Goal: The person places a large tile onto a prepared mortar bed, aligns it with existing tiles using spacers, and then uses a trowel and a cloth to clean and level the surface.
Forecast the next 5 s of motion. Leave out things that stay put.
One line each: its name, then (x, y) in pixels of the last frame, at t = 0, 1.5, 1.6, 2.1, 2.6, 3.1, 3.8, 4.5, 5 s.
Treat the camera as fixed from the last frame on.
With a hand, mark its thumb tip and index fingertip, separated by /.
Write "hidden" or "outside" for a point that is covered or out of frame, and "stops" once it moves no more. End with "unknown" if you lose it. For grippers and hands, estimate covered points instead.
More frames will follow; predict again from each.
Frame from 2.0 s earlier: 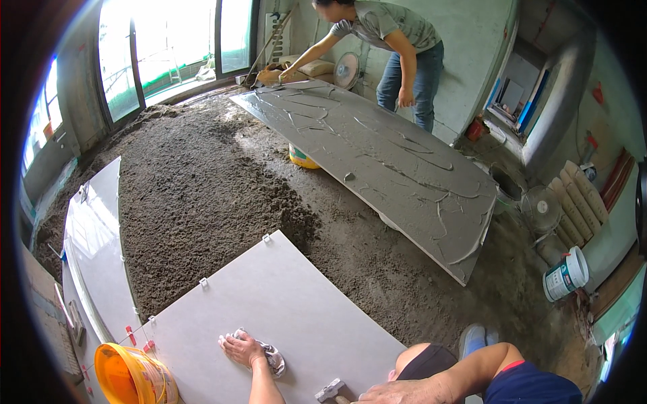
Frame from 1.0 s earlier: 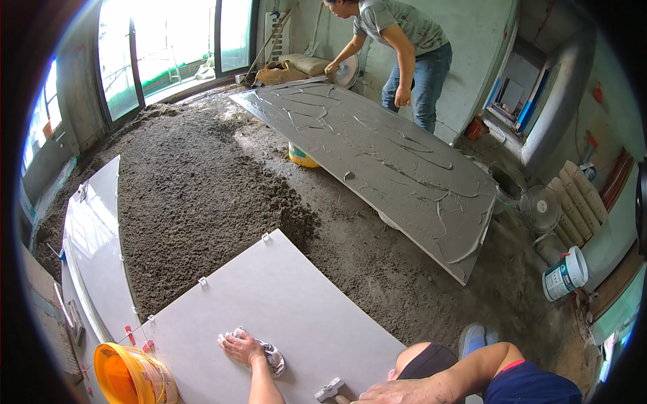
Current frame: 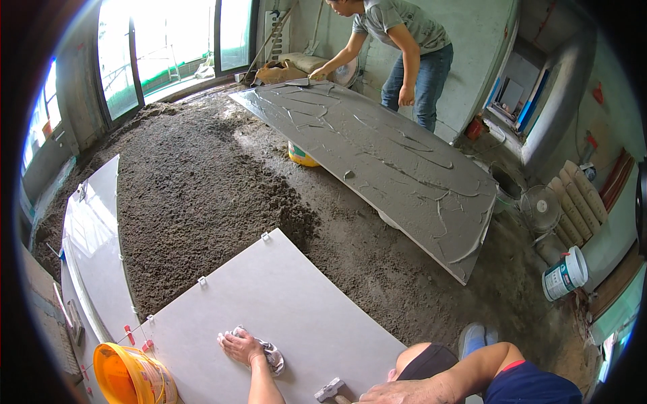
left hand: (237, 331)/(225, 334) outside outside unknown
right hand: outside outside outside outside (586, 365)/(580, 368) (588, 376)/(589, 380) (616, 313)/(612, 321) (614, 276)/(611, 284) (585, 242)/(586, 249)

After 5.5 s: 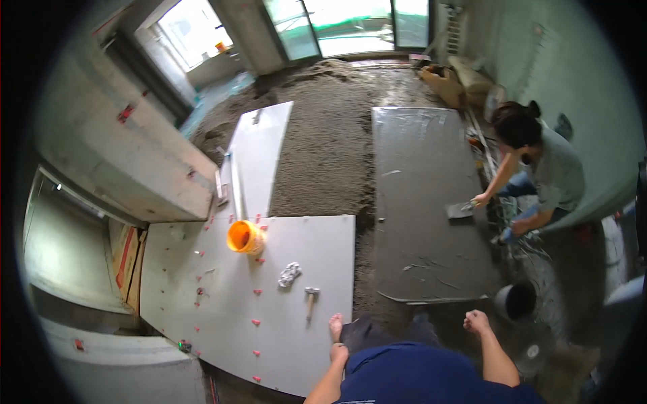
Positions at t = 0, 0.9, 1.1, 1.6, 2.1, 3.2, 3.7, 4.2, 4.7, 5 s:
left hand: (344, 346)/(342, 345) (353, 346)/(355, 339) (345, 343)/(345, 337) (355, 339)/(357, 336) (349, 346)/(349, 343) (355, 348)/(356, 344) (359, 346)/(359, 342) (361, 344)/(361, 340) (360, 344)/(360, 339) (357, 342)/(356, 337)
right hand: (466, 313)/(466, 316) (475, 331)/(473, 335) (468, 330)/(466, 333) (478, 325)/(476, 328) (469, 335)/(468, 337) (475, 333)/(473, 336) (475, 330)/(473, 333) stops

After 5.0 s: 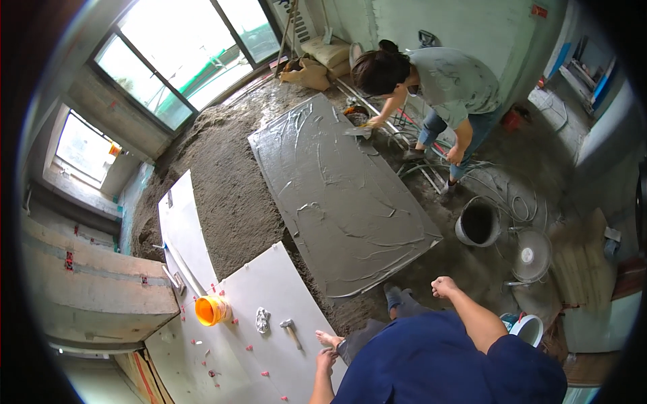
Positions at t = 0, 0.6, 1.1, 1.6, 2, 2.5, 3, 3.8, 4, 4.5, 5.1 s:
left hand: (333, 351)/(332, 347) (327, 352)/(327, 348) (330, 353)/(330, 349) (335, 346)/(335, 342) (343, 347)/(345, 345) (342, 343)/(344, 340) (345, 345)/(346, 343) (327, 362)/(328, 359) (319, 360)/(320, 357) (295, 345)/(298, 344) (306, 317)/(312, 326)
right hand: (432, 283)/(432, 286) (428, 287)/(430, 291) (431, 286)/(431, 289) (434, 281)/(436, 283) (436, 276)/(437, 278) (436, 271)/(437, 272) (439, 276)/(439, 277) (430, 288)/(430, 289) (413, 292)/(412, 295) (410, 314)/(411, 319) (456, 238)/(458, 248)

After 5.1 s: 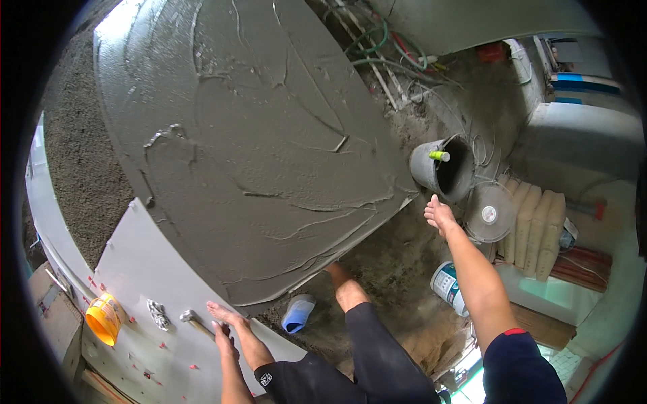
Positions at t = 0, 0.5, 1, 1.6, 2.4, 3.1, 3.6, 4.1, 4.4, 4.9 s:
large mortar-coated tile: (258, 136) (258, 136) (258, 136) (254, 105) (343, 75) (349, 80) (376, 54) (382, 67) (313, 258) hidden
left hand: (211, 323)/(222, 323) (211, 305)/(221, 299) (223, 306)/(212, 302) (227, 300)/(209, 304) (299, 253)/(302, 262) (311, 241)/(317, 243) (310, 235)/(325, 238) (290, 254)/(282, 252) (299, 339)/(299, 335) outside
right hand: (433, 195)/(426, 205) (433, 180)/(418, 186) (425, 174)/(415, 186) (445, 181)/(436, 193) (514, 162)/(507, 170) unknown

